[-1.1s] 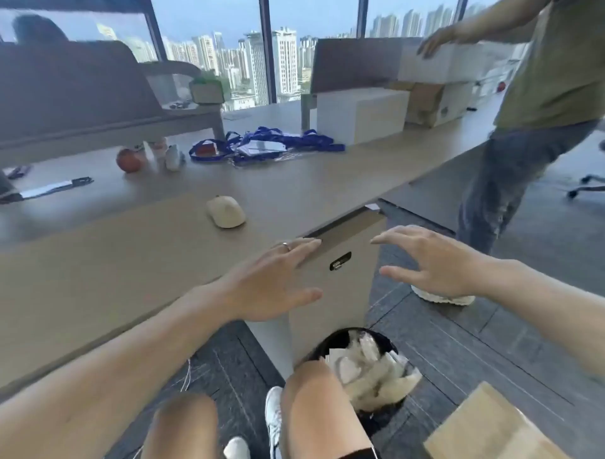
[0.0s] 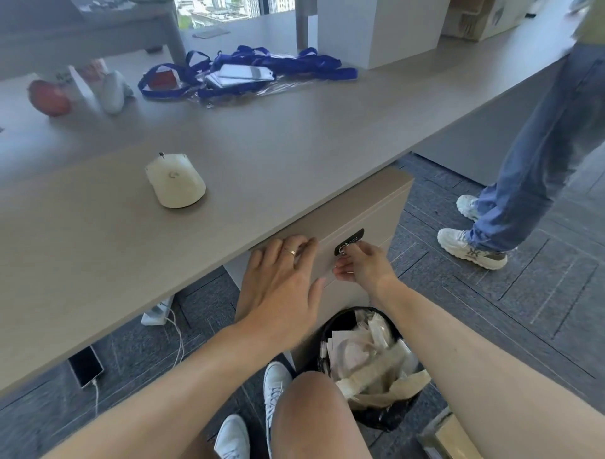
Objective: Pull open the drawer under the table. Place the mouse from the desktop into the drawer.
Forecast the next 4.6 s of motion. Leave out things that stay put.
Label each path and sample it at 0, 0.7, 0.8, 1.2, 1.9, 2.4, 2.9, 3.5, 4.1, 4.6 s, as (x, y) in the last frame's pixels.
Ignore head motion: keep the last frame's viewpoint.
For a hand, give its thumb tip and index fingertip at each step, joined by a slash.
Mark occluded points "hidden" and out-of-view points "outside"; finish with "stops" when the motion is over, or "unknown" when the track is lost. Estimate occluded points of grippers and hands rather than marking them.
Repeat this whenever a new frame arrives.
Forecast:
white computer mouse: (176, 181) (176, 181) (176, 181) (176, 181) (176, 181) (176, 181) (164, 178) (194, 177) (425, 215) (408, 268)
beige drawer with black lock: (344, 249) (409, 312) (422, 321) (442, 340) (444, 339) (415, 330) stops
left hand: (319, 276)/(312, 239) (323, 281)/(313, 241) (325, 284)/(311, 240) (336, 295)/(314, 240) (340, 298)/(317, 239) (134, 239)/(127, 199) (41, 251)/(39, 216) (41, 247)/(37, 214) (359, 303)/(354, 232) (355, 342)/(335, 243)
right hand: (347, 249)/(343, 257) (426, 319)/(421, 331) (440, 331)/(433, 344) (465, 352)/(457, 365) (473, 357)/(457, 369) (388, 207)/(393, 211) (128, 178)/(145, 143) (168, 179)/(159, 155) (421, 230)/(406, 195) (397, 285)/(387, 243)

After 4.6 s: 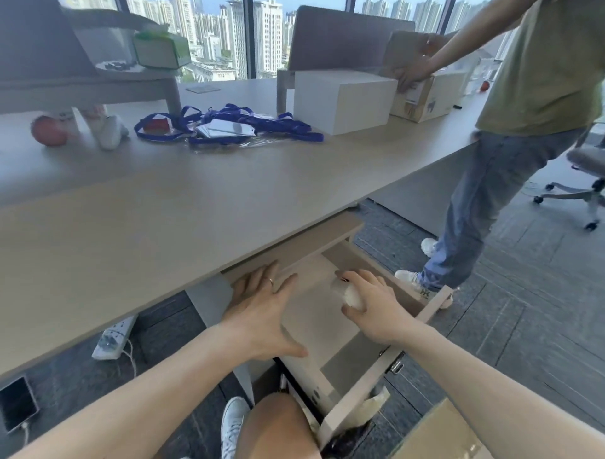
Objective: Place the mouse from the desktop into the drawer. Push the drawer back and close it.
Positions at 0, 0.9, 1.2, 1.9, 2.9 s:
white computer mouse: (354, 294) (327, 310) (328, 305) (342, 317) hidden
beige drawer with black lock: (383, 365) (383, 365) (383, 365) (381, 362) (315, 293)
left hand: (306, 352)/(295, 271) (298, 341)/(289, 280) (299, 341)/(290, 278) (303, 339)/(270, 262) (271, 312)/(273, 269)
right hand: (344, 308)/(338, 274) (330, 324)/(319, 293) (325, 320)/(320, 288) (397, 315)/(421, 317) (328, 266)/(331, 268)

